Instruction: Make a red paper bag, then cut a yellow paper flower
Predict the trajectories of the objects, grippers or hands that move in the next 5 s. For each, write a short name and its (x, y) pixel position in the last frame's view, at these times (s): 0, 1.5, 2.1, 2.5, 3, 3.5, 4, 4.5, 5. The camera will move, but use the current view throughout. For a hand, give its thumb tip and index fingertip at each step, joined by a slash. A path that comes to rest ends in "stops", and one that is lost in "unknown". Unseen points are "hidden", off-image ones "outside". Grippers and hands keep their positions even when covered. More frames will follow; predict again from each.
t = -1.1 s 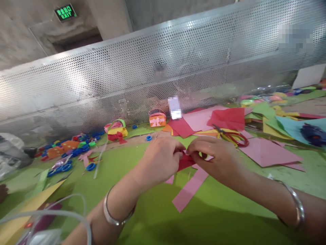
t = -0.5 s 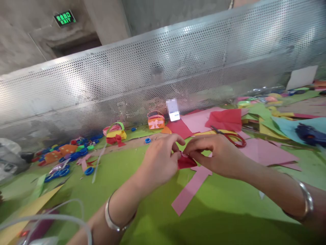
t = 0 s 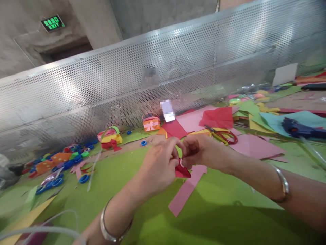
red paper bag with pink handle: (181, 170) (159, 159) (162, 147) (164, 152) (162, 153) (164, 152) (165, 150) (167, 146) (172, 149)
left hand: (172, 160)/(185, 152) (140, 120)/(147, 123) (152, 144)/(167, 144) (154, 149)/(165, 148) (154, 150)/(164, 150) (155, 148)/(165, 148) (157, 151)/(166, 147) (159, 154)/(167, 145) (165, 155)/(170, 146)
right hand: (182, 164)/(187, 158) (184, 157)/(181, 158) (180, 147)/(186, 148) (180, 154)/(187, 152) (181, 154)/(181, 155) (182, 152)/(188, 155) (184, 155)/(186, 159) (187, 151)/(190, 156) (189, 156)/(187, 155)

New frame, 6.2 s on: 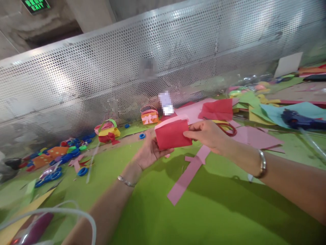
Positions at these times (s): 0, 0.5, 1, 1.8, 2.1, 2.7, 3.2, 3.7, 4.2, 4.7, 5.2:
red paper bag with pink handle: (173, 134) (173, 131) (166, 141) (167, 135) (171, 137) (175, 139) (179, 138) (175, 137) (173, 135) (176, 138) (175, 137)
left hand: (158, 132)/(167, 135) (166, 135)/(165, 135) (163, 140)/(175, 135) (156, 133)/(169, 133) (164, 136)/(177, 135) (170, 140)/(182, 140) (176, 141)/(184, 147) (169, 139)/(177, 143) (166, 139)/(175, 141) (172, 139)/(183, 140) (169, 139)/(178, 141)
right hand: (184, 134)/(191, 140) (183, 132)/(188, 138) (175, 155)/(167, 146) (179, 144)/(181, 148) (178, 149)/(176, 151) (183, 141)/(190, 151) (180, 156)/(183, 160) (179, 152)/(186, 162) (178, 155)/(175, 156) (180, 146)/(184, 151) (181, 151)/(183, 157)

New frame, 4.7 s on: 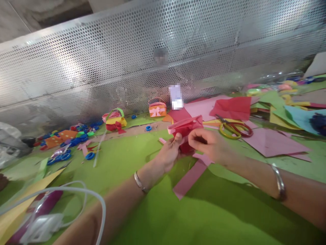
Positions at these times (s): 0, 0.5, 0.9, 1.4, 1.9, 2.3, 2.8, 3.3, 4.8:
red paper bag with pink handle: (185, 132) (184, 131) (186, 131) (161, 125) (148, 120) (124, 133) (129, 133) (156, 149) (171, 165)
wide pink paper strip: (193, 176) (193, 176) (193, 176) (193, 176) (190, 178) (168, 161) hidden hidden hidden
left hand: (180, 133)/(192, 135) (176, 133)/(187, 136) (180, 135)/(189, 141) (162, 127)/(165, 129) (149, 125)/(151, 124) (126, 140)/(128, 140) (128, 140)/(130, 141) (153, 156)/(153, 161) (165, 162)/(170, 171)
right hand: (189, 141)/(193, 146) (189, 146)/(190, 152) (188, 148)/(190, 157) (210, 133)/(224, 146) (204, 155)/(202, 160) (173, 150)/(172, 148) unknown

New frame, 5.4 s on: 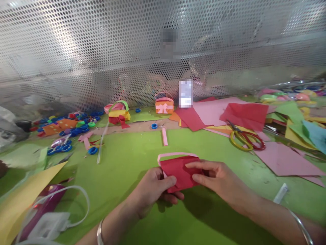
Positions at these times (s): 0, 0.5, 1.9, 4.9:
red paper bag with pink handle: (179, 171) (188, 164) (182, 202) (134, 150)
left hand: (180, 176)/(181, 183) (164, 174)/(166, 166) (162, 170)/(161, 174) (191, 212)/(195, 214)
right hand: (191, 178)/(184, 168) (197, 169)/(194, 167) (195, 198)/(195, 207) unknown

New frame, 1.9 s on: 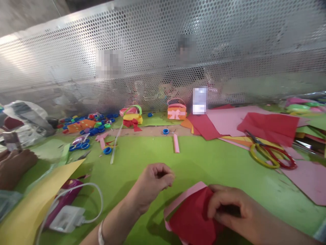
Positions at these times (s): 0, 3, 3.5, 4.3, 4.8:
red paper bag with pink handle: (194, 214) (146, 153) stops
creased red paper sheet: (269, 128) (269, 128) (269, 128) (248, 123) (235, 119)
left hand: (175, 177)/(173, 181) (205, 227)/(210, 231) (201, 218)/(207, 226) (190, 208)/(200, 213) (189, 188)/(192, 186)

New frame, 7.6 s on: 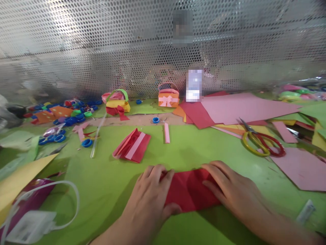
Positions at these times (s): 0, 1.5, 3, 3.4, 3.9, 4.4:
creased red paper sheet: (192, 190) (208, 202) (220, 192) (237, 233) (238, 233) (238, 244)
left hand: (181, 209)/(172, 174) (192, 191)/(188, 195) (215, 193)/(210, 186) (207, 230)/(219, 237) (212, 228)/(220, 239) (226, 231)/(221, 236)
right hand: (206, 177)/(202, 169) (213, 200)/(219, 196) (228, 176)/(221, 180) (218, 192)/(215, 200) (221, 193)/(223, 208) (216, 208)/(229, 226)

